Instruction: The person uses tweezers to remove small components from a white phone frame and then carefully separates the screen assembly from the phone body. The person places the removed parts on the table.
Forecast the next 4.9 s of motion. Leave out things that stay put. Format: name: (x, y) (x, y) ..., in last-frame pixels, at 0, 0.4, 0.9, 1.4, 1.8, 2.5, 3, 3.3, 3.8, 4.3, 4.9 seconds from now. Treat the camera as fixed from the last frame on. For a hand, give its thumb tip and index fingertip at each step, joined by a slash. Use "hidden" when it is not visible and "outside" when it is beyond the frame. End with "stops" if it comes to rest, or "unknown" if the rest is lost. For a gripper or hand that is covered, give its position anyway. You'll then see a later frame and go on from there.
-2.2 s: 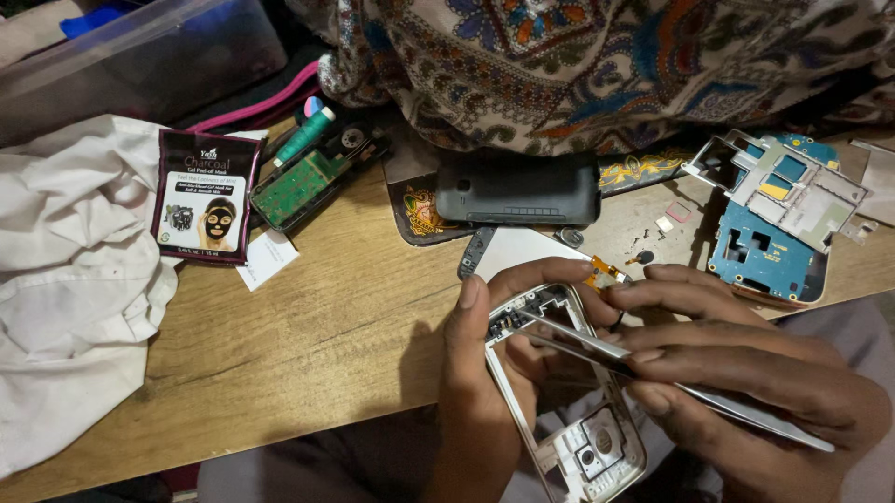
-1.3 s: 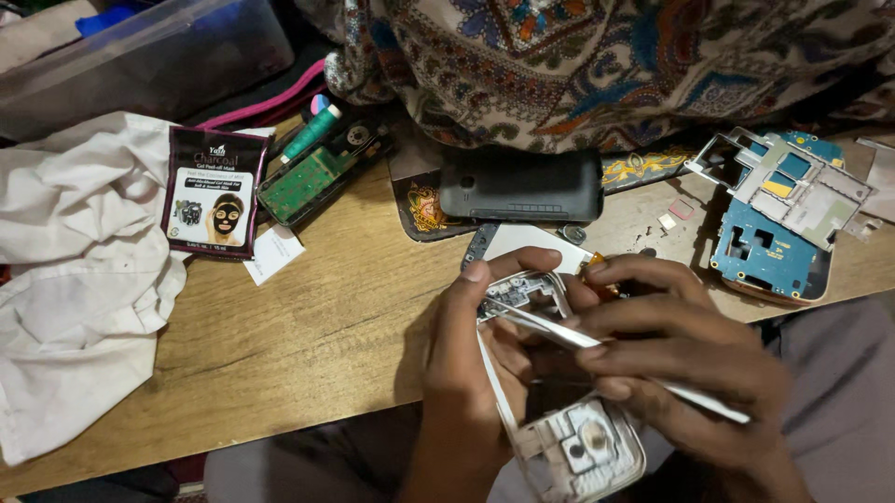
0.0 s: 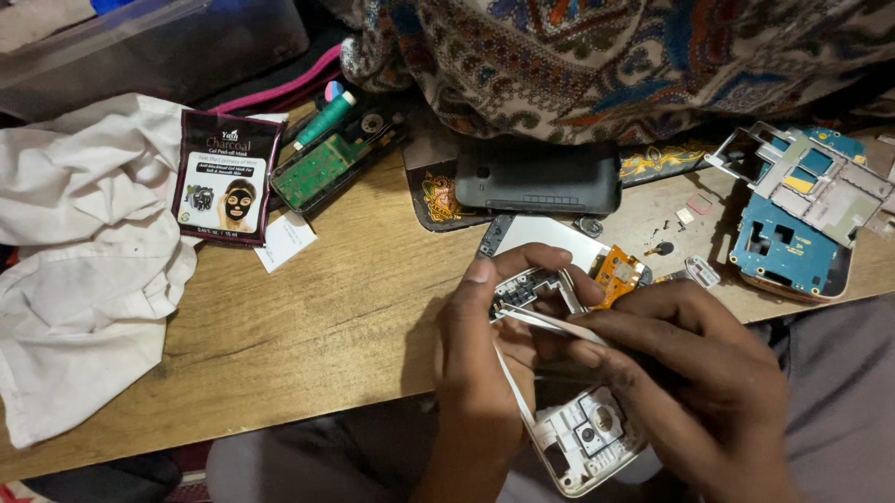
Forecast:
white phone frame: (562, 380) (562, 390) (567, 393) (521, 386) (570, 332) (571, 329) (525, 385) (524, 402) (612, 397) (402, 342) (413, 289)
metal tweezers: (615, 345) (624, 348) (630, 355) (635, 340) (679, 304) (681, 303) (705, 306) (721, 308) (840, 310) (637, 381) (615, 410)
left hand: (472, 265)/(558, 259) (464, 267)/(590, 266) (501, 269)/(595, 279) (442, 276)/(524, 284) (512, 282)/(524, 268) (539, 297)/(526, 270) (538, 289)/(575, 260) (562, 338)/(575, 273) (528, 405)/(553, 279) (371, 387)/(439, 229) (328, 298)/(490, 233)
right hand: (610, 360)/(596, 316) (612, 366)/(609, 324) (624, 370)/(618, 325) (635, 358)/(621, 323) (667, 303)/(652, 289) (676, 304)/(661, 287) (629, 435)/(603, 398) (753, 331)/(686, 318) (669, 354)/(746, 367) (608, 389)/(604, 378) (612, 432)/(600, 384)

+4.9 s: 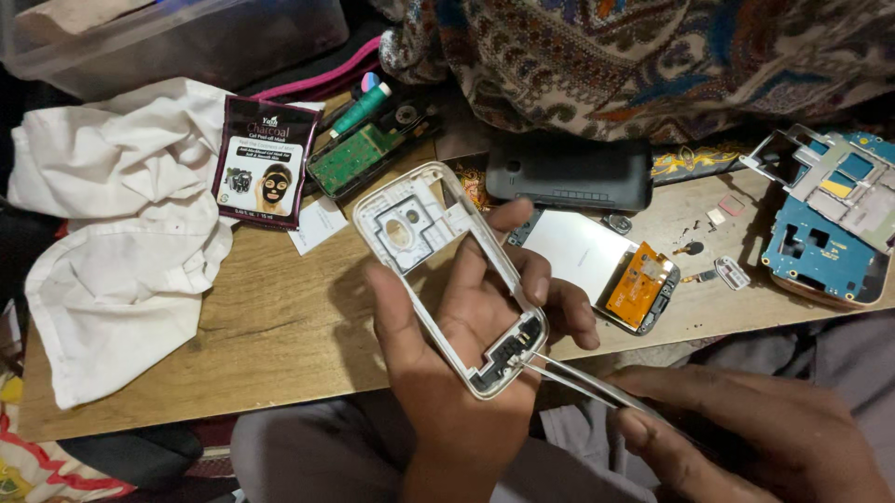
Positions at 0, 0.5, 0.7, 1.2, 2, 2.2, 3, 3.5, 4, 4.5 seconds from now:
white phone frame: (450, 279) (505, 285) (482, 282) (463, 283) (492, 286) (486, 285) (462, 286) (482, 282) (525, 294) (505, 281)
metal tweezers: (643, 412) (647, 422) (627, 412) (619, 402) (602, 420) (598, 417) (580, 408) (612, 415) (612, 423) (606, 404)
left hand: (368, 284)/(528, 229) (435, 258)/(595, 259) (404, 251)/(561, 251) (389, 256)/(542, 240) (405, 257)/(591, 244) (400, 256)/(582, 241) (383, 262)/(534, 237) (398, 279)/(562, 227) (448, 323)/(588, 250) (419, 287)/(576, 238)
right hand: (639, 434)/(628, 386) (636, 442)/(628, 388) (609, 430)/(597, 382) (594, 418)/(586, 373) (586, 434)/(585, 377) (582, 436)/(578, 378) (561, 410)/(560, 367) (596, 431)/(588, 390) (593, 435)/(587, 392) (597, 415)/(597, 381)

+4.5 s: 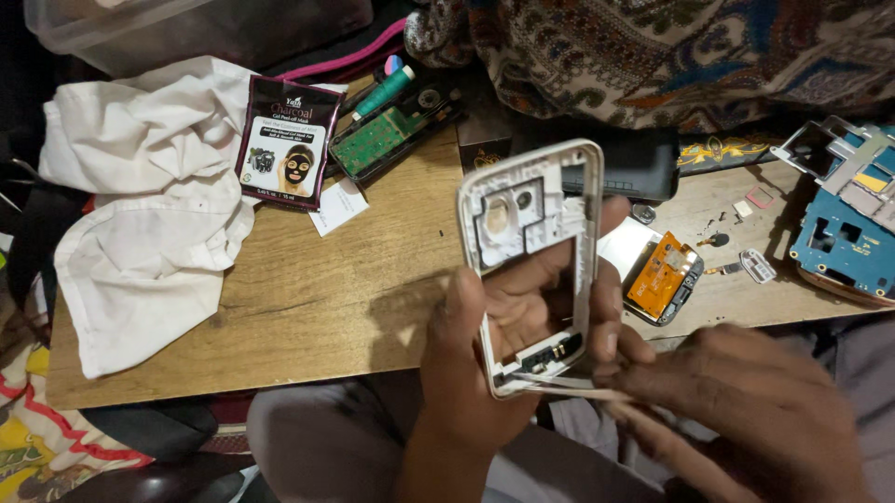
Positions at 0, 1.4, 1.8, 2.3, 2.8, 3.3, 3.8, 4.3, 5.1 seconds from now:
white phone frame: (533, 268) (490, 250) (481, 252) (490, 262) (508, 281) (516, 275) (500, 274) (515, 279) (554, 300)
metal tweezers: (629, 398) (662, 376) (662, 378) (780, 293) (801, 364) (740, 454) (728, 408) (722, 407) (727, 383)
left hand: (449, 270)/(605, 227) (403, 229)/(560, 191) (391, 233)/(553, 190) (398, 261)/(566, 218) (410, 265)/(594, 245) (418, 242)/(592, 234) (409, 253)/(562, 220) (417, 264)/(579, 243) (502, 334)/(519, 294)
right hand: (619, 409)/(620, 374) (642, 391)/(637, 361) (649, 383)/(643, 354) (764, 332)/(795, 270) (827, 402)/(800, 354) (685, 431)/(689, 402) (681, 383)/(712, 377) (675, 404)/(685, 380) (667, 399)/(674, 379)

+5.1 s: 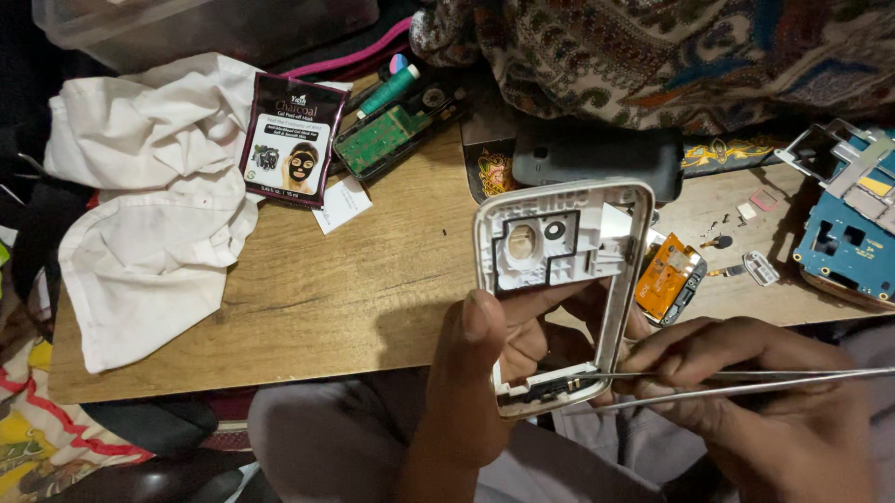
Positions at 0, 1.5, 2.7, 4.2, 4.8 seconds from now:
white phone frame: (561, 299) (559, 287) (523, 266) (574, 294) (607, 315)
metal tweezers: (734, 386) (644, 369) (706, 333) (745, 321) (815, 314)
left hand: (508, 332)/(524, 292) (488, 236)/(607, 266) (424, 249)/(575, 217) (507, 304)/(603, 247) (554, 307)/(643, 296)
right hand: (673, 401)/(680, 381) (639, 377)/(653, 350) (690, 344)/(723, 320) (720, 322)/(755, 297) (844, 316)/(861, 359)

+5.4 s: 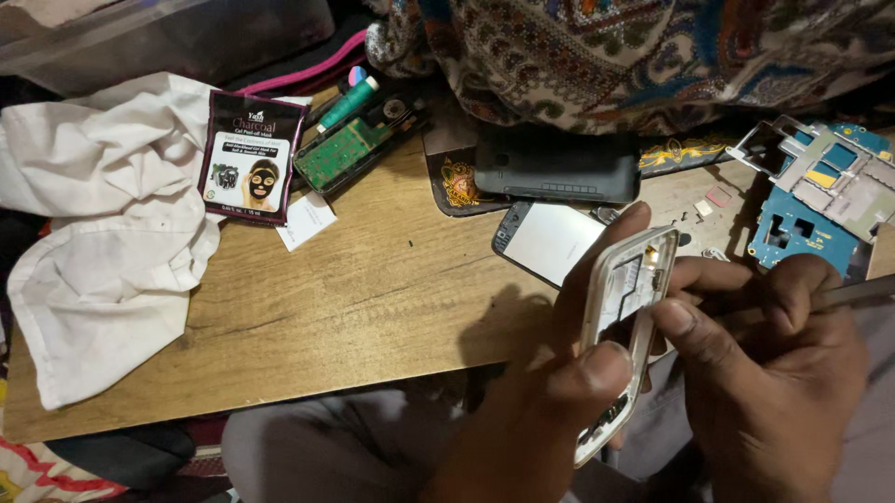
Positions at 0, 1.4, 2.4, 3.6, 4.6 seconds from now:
white phone frame: (624, 342) (674, 330) (443, 294) (426, 288) (440, 270)
metal tweezers: (832, 298) hidden outside outside (829, 301)
left hand: (585, 371)/(601, 285) (633, 422)/(641, 314) (481, 358)/(398, 235) (433, 331)/(384, 217) (508, 314)/(461, 212)
right hand: (684, 304)/(762, 329) (702, 300)/(792, 320) (754, 288)/(817, 335) (763, 299)/(840, 330) (649, 322)/(765, 310)

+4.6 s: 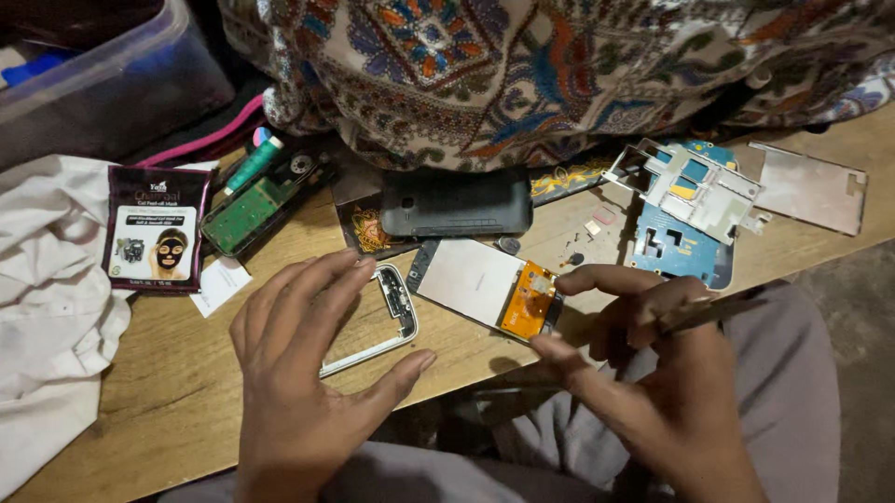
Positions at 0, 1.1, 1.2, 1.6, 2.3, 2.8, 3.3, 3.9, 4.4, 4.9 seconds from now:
white phone frame: (343, 333) (312, 322) stops
metal tweezers: (692, 317) (686, 302) (649, 307) (648, 295) (644, 374) (748, 362) (613, 379) (605, 389) (597, 389) (634, 386)
phone screen assembly with orange flex circuit: (485, 289) (482, 308) (478, 313) (475, 313) (476, 317) (491, 328) (484, 340) stops
left hand: (425, 361)/(366, 272) (503, 406)/(498, 331) (511, 406)/(494, 318) (502, 374)/(491, 342) (498, 387)/(487, 335) (530, 388)/(509, 341) (528, 391)/(506, 340) (526, 398)/(504, 336) (521, 396)/(502, 344) (524, 395)/(505, 334)
right hand: (556, 351)/(643, 331) (538, 392)/(618, 342) (545, 402)/(606, 352) (678, 285)/(656, 285) (643, 383)/(630, 349) (693, 360)/(716, 355) (559, 353)/(572, 315) (558, 382)/(568, 361) (541, 376)/(551, 351) (567, 354)/(572, 322)

